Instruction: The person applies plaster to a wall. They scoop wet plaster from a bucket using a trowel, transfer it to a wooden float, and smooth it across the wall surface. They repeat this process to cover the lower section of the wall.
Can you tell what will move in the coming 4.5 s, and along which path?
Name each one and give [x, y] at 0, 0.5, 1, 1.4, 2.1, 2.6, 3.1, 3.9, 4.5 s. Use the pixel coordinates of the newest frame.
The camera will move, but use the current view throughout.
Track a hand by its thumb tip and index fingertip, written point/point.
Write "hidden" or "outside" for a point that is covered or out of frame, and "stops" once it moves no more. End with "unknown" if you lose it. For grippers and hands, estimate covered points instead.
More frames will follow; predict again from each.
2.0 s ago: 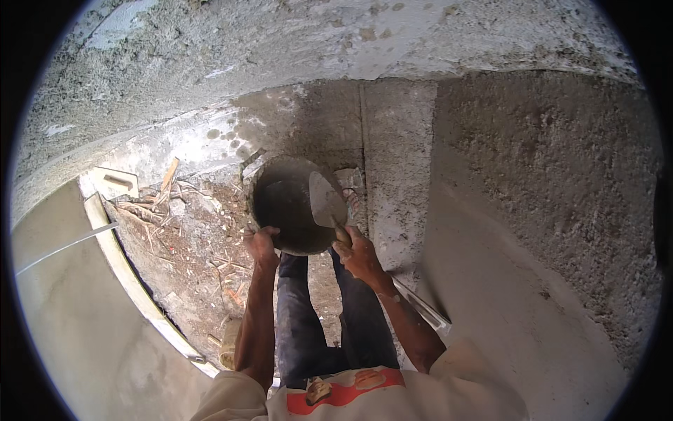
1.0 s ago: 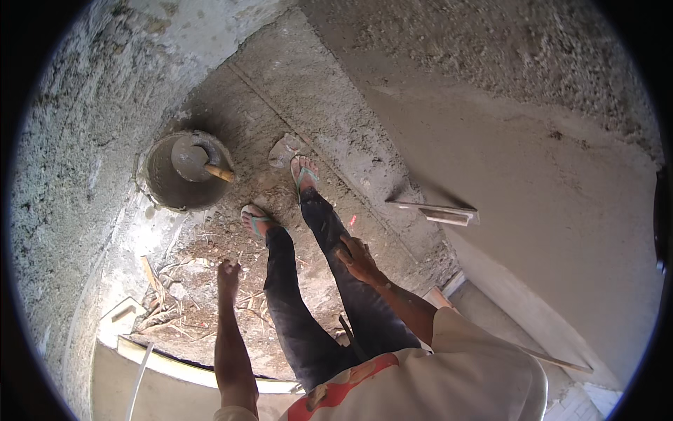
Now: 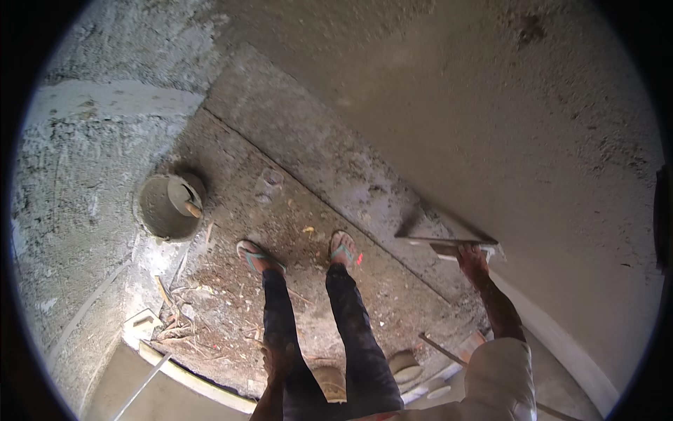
long wooden plastering float: [447, 244] [396, 288] [245, 290] [492, 252] hidden hidden hidden hidden hidden
left hand: [291, 349]/[265, 341] [345, 333]/[334, 324] [325, 361]/[296, 337] outside unknown
right hand: [458, 258]/[459, 250] [407, 309]/[415, 293] [350, 389]/[356, 375] unknown

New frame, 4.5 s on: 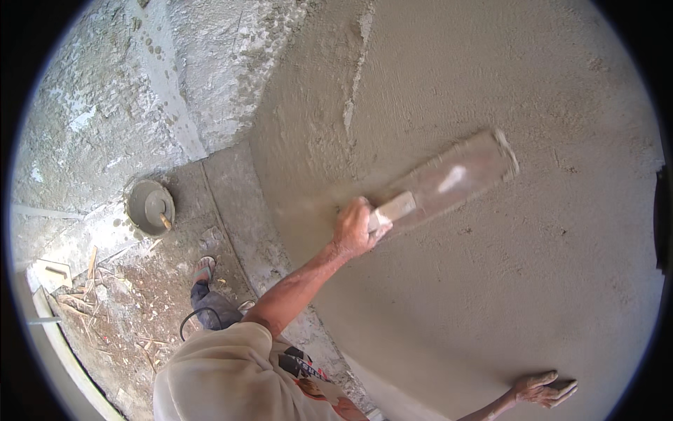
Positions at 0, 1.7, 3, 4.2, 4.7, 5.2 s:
long wooden plastering float: [421, 198] [364, 209] [344, 220] [376, 154] [346, 30] [302, 90]
left hand: [386, 226]/[370, 206] [342, 226]/[333, 212] [322, 226]/[315, 216] [360, 160]/[349, 145] [349, 25]/[334, 8] [301, 96]/[290, 86]

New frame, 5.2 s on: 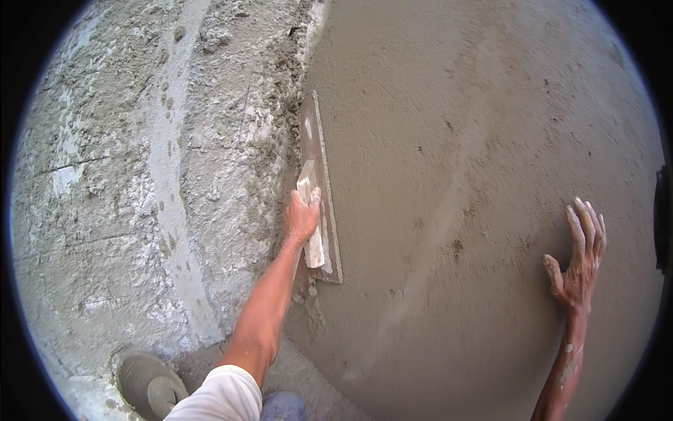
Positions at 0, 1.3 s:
long wooden plastering float: [317, 189] [324, 128]
left hand: [319, 191]/[301, 195] [329, 121]/[309, 127]

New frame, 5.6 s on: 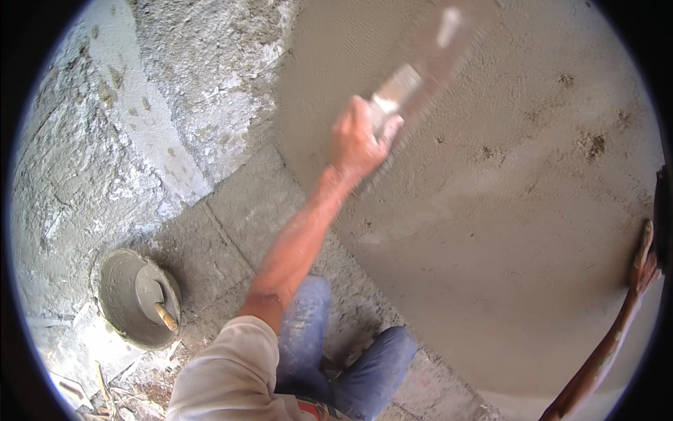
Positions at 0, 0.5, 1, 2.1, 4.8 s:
long wooden plastering float: [405, 89] [353, 90] [312, 30] [514, 21] [525, 151]
left hand: [395, 125]/[370, 113] [343, 125]/[326, 119] [304, 60]/[286, 59] [490, 56]/[460, 34] [527, 173]/[509, 142]

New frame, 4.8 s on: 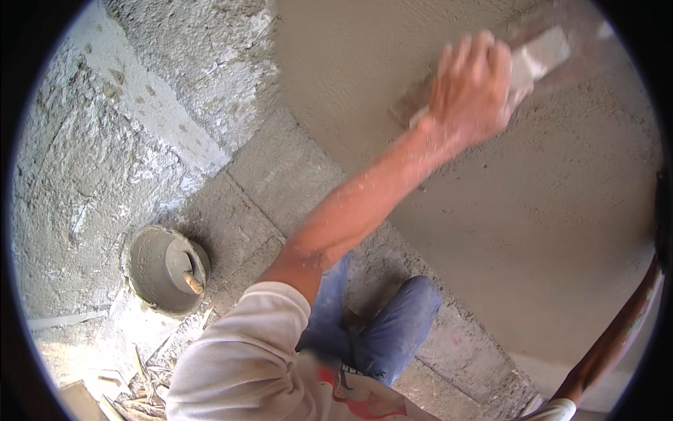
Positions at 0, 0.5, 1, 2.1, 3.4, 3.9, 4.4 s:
pointed steel trowel with wooden handle: [186, 272] [186, 272] [186, 272] [186, 272] [203, 253] [351, 209] [337, 203]
long wooden plastering float: [520, 65] [341, 111] [263, 138] [251, 282] [235, 312] stops
left hand: [529, 90]/[501, 58] [352, 119]/[329, 119] [287, 154]/[268, 141] [233, 304]/[223, 295] [219, 330]/[211, 326] stops

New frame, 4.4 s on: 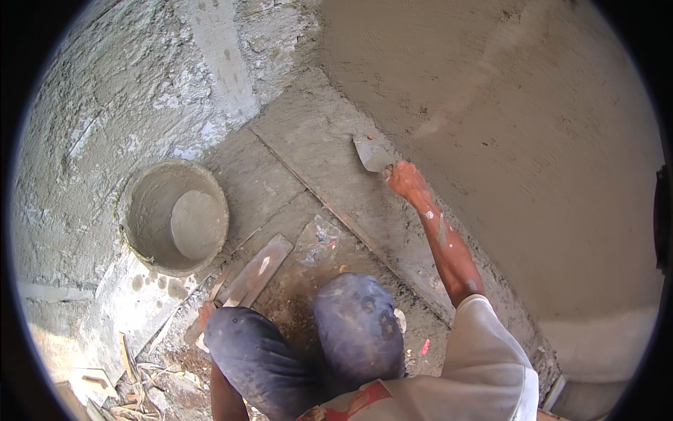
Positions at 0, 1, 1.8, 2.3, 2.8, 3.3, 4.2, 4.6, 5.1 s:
pointed steel trowel with wooden handle: [374, 157] [393, 68] [564, 66] [575, 21] [450, 215] [437, 232] [452, 242] [490, 287] [484, 254]
long wooden plastering float: [245, 286] [254, 274] [256, 276] [249, 284] [252, 281] stops
left hand: [225, 304]/[216, 298] [234, 268]/[224, 262] [240, 271]/[231, 264] [239, 284]/[230, 277] [241, 310]/[232, 303] [225, 297]/[216, 293] [284, 316]/[264, 297] [285, 321]/[261, 307] [273, 326]/[261, 308]
right hand: [390, 170]/[397, 171] [478, 117]/[457, 119] [566, 104]/[563, 116] [595, 59]/[598, 74] [456, 238]/[456, 247] [443, 255]/[447, 251] [456, 265]/[460, 265] [485, 303]/[488, 305] [479, 276]/[486, 268]

